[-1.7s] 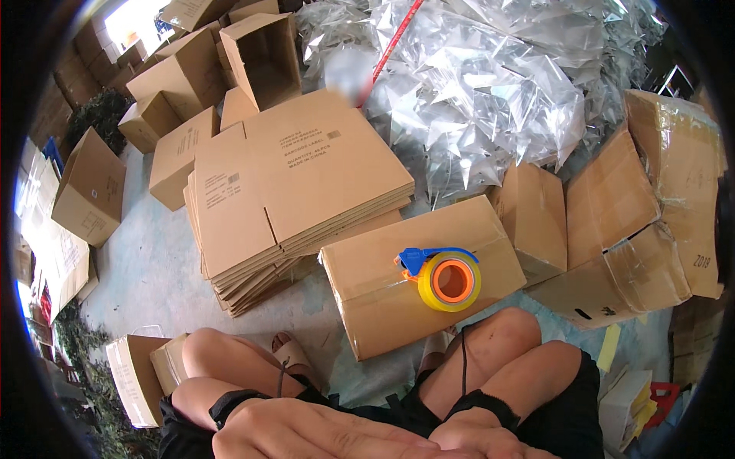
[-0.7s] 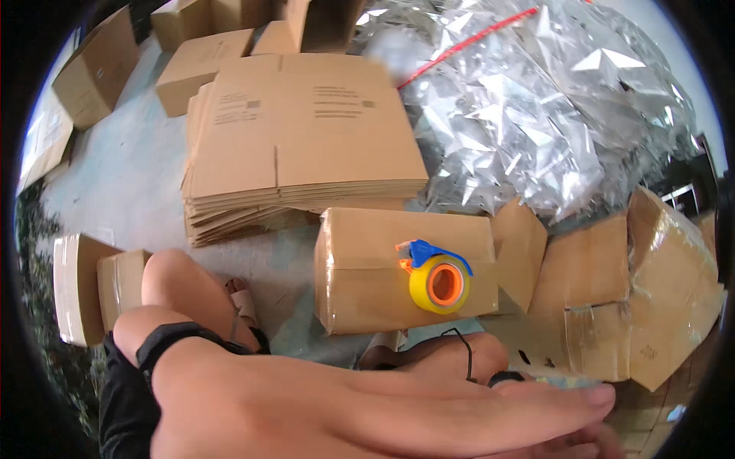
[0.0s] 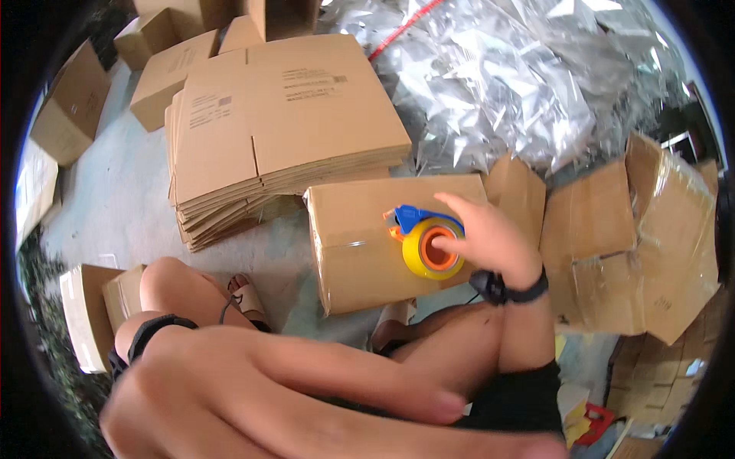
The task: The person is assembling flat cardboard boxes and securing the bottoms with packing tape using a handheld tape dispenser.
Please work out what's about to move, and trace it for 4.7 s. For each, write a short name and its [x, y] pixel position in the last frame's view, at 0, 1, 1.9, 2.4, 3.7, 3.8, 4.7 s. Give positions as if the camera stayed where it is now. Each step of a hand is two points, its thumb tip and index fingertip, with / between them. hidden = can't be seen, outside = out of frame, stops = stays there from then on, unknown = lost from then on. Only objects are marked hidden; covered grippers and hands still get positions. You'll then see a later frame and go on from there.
blue and orange tape dispenser with yellow roll: [432, 243] [521, 225] [469, 199] [397, 168] [457, 121] [461, 122] [524, 137]
brown cardboard box: [393, 241] [433, 247] hidden [120, 14] stops
brown cardboard box: [287, 112] [287, 112] [287, 112] [290, 104] [291, 76] [295, 75] [341, 38]
left hand: [209, 364]/[172, 371] [343, 244]/[336, 235] unknown
right hand: [449, 241]/[453, 196] [499, 222]/[496, 227] [540, 72]/[544, 59] [426, 149]/[419, 114] [482, 124]/[469, 121] [482, 124]/[468, 120] [527, 144]/[506, 132]

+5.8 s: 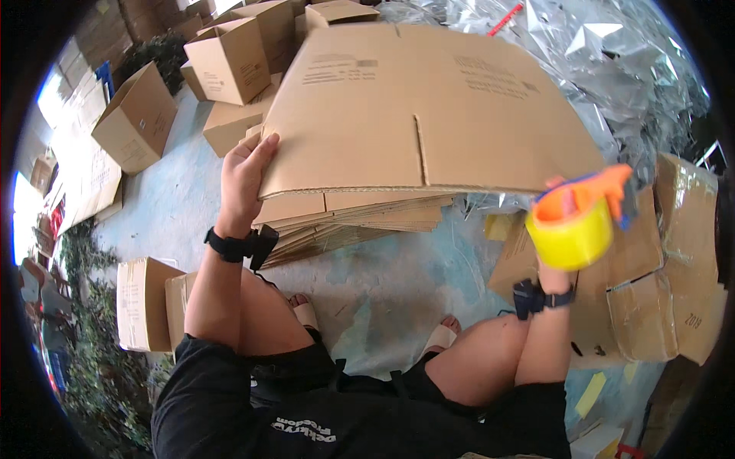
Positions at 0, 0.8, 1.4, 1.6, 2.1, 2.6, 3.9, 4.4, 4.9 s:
blue and orange tape dispenser with yellow roll: [574, 220] [653, 322] [484, 297] [475, 317] [501, 264] [417, 299] [552, 280] [424, 323] [462, 260]
brown cardboard box: [425, 115] [390, 332] [379, 282] [374, 270] [370, 268] [395, 260] [375, 268] [377, 287] [386, 274]
left hand: [265, 130]/[280, 135] [254, 336]/[238, 320] [331, 247]/[313, 232] [350, 259]/[334, 243] [308, 219]/[269, 224] [308, 204]/[276, 204] [291, 241]/[282, 246] [340, 349]/[348, 305] [334, 298]/[340, 263]
right hand: [561, 193]/[578, 178] [645, 290]/[641, 282] [482, 303]/[471, 277] [468, 303]/[463, 255] [503, 281]/[493, 240] [444, 301]/[446, 285] [546, 308]/[544, 289] [437, 321]/[437, 304] [477, 272]/[477, 248]

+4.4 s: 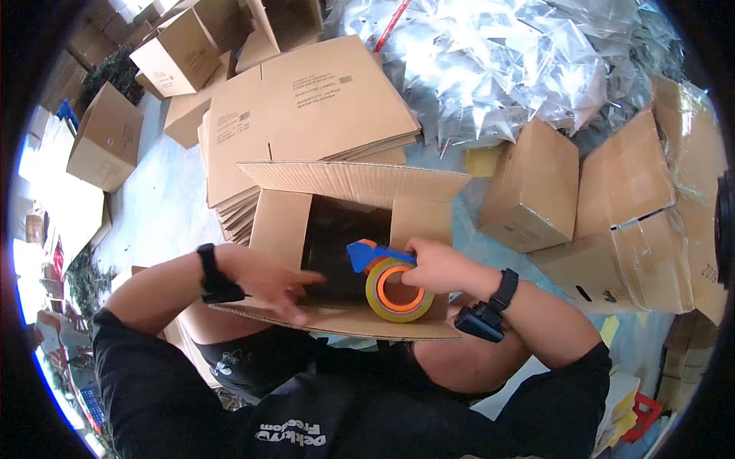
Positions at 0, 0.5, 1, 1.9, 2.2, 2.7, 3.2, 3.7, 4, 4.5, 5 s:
blue and orange tape dispenser with yellow roll: [394, 282] [423, 205] [457, 220] [424, 233] [420, 277] [360, 213] [330, 240] [337, 240] [329, 241] [326, 237] [316, 240]
brown cardboard box: [348, 247] [342, 231] [338, 242] [326, 254] [327, 249] [337, 252] [335, 253] [330, 249] [338, 249] [297, 251] [310, 254]
left hand: [299, 324]/[311, 273] [289, 270]/[295, 231] [302, 251]/[257, 203] [302, 240]/[249, 186] [293, 241]/[250, 186] [291, 215]/[277, 204] [290, 220]/[275, 202] [283, 225]/[271, 216] [289, 224]/[282, 225] [275, 214]/[256, 190] [289, 221]/[300, 236]
right hand: [406, 280]/[408, 259] [441, 218]/[440, 190] [476, 220]/[461, 194] [442, 234]/[422, 196] [441, 268]/[406, 226] [385, 232]/[375, 188] [357, 255]/[330, 205] [363, 261]/[333, 208] [359, 259]/[321, 216] [356, 253]/[315, 215] [349, 255]/[307, 222]

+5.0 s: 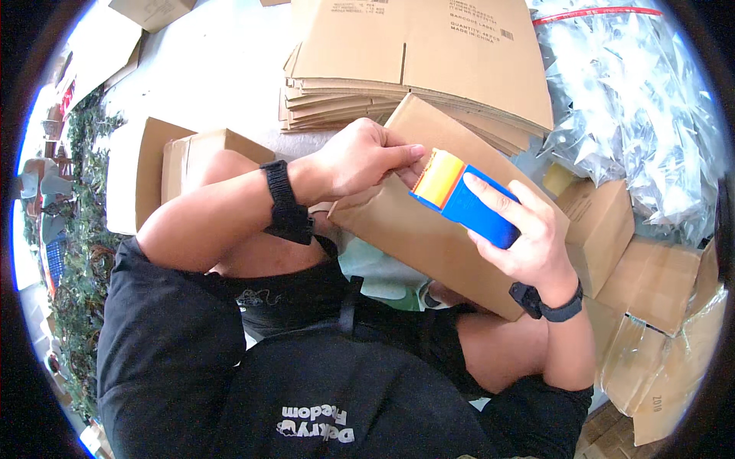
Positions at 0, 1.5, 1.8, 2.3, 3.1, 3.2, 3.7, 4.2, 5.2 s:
blue and orange tape dispenser with yellow roll: [462, 197] [581, 295] [561, 276] [533, 281] [532, 344] [532, 342] [508, 373] [501, 334] [494, 339]
brown cardboard box: [446, 209] [461, 204] [460, 201] [484, 224] [512, 211] [512, 211] [512, 211] [512, 211] [506, 219]
left hand: [422, 149]/[417, 170] [386, 124]/[370, 132] [382, 115]/[364, 113] [451, 262]/[497, 195] [562, 301]/[549, 300] [558, 296]/[548, 291] [585, 200]/[592, 186] [577, 183]/[580, 178] [538, 260]/[565, 212]
right hand: [483, 231]/[473, 177] [588, 314]/[583, 287] [571, 296]/[563, 270] [540, 278]/[526, 261] [506, 359]/[556, 345] [505, 355]/[555, 341] [482, 391]/[524, 367] [479, 357]/[512, 329] [507, 335]/[504, 313]

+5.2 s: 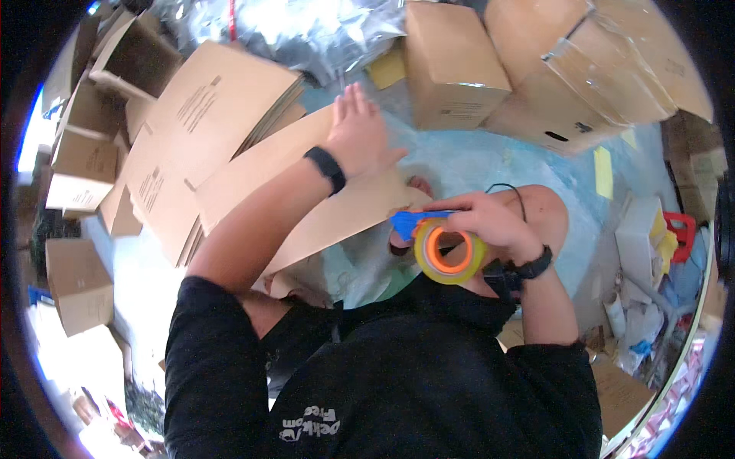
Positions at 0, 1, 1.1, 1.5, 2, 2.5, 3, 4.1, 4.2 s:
blue and orange tape dispenser with yellow roll: [442, 243] [381, 217] [383, 210] [426, 149] [350, 291] [433, 289] [416, 284] [257, 270] [263, 273]
brown cardboard box: [304, 189] [294, 176] [297, 180] [320, 178] [279, 164] stops
left hand: [402, 149]/[368, 98] [228, 194]/[231, 208] [235, 201]/[241, 209] [290, 214]/[286, 224] [334, 257]/[351, 266] [254, 208]/[256, 217] [263, 227]/[263, 238] [259, 219]/[265, 201] [255, 216]/[283, 206]
right hand: [442, 229]/[427, 216] [399, 195]/[387, 173] [405, 186]/[398, 162] [463, 134]/[464, 94] [425, 304]/[391, 268] [477, 318]/[448, 282] [465, 303]/[431, 269] [362, 270]/[310, 237] [377, 271]/[317, 235]

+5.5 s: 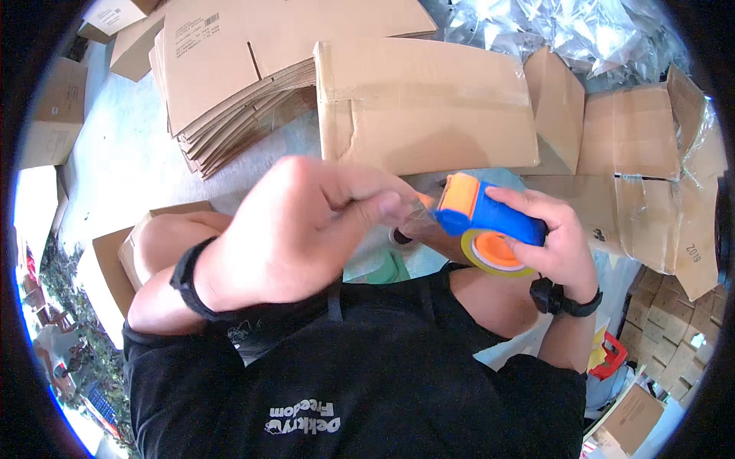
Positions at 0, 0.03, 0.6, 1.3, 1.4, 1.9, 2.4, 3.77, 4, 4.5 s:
blue and orange tape dispenser with yellow roll: [490, 224] [490, 224] [500, 222] [477, 225] [480, 215] [474, 123] [485, 126] stops
strip of clear tape: [418, 210] [419, 204] [408, 183] [423, 206] [431, 235] [384, 236] [349, 236] [491, 178] [536, 226] [484, 262]
left hand: [388, 201]/[405, 198] [380, 189]/[398, 192] [342, 120]/[362, 139] [396, 200]/[396, 196] [390, 199]/[404, 214] [334, 210]/[331, 179] [307, 379]/[317, 241] [282, 411]/[208, 249] [418, 243]/[434, 134] [475, 296]/[504, 233]
right hand: [512, 242]/[498, 188] [514, 245]/[498, 192] [529, 256]/[515, 213] [492, 242]/[480, 197] [489, 240]/[477, 200] [485, 120]/[480, 119] [367, 161]/[332, 217] [536, 166]/[531, 175] [537, 198]/[540, 196] [587, 267]/[585, 248]

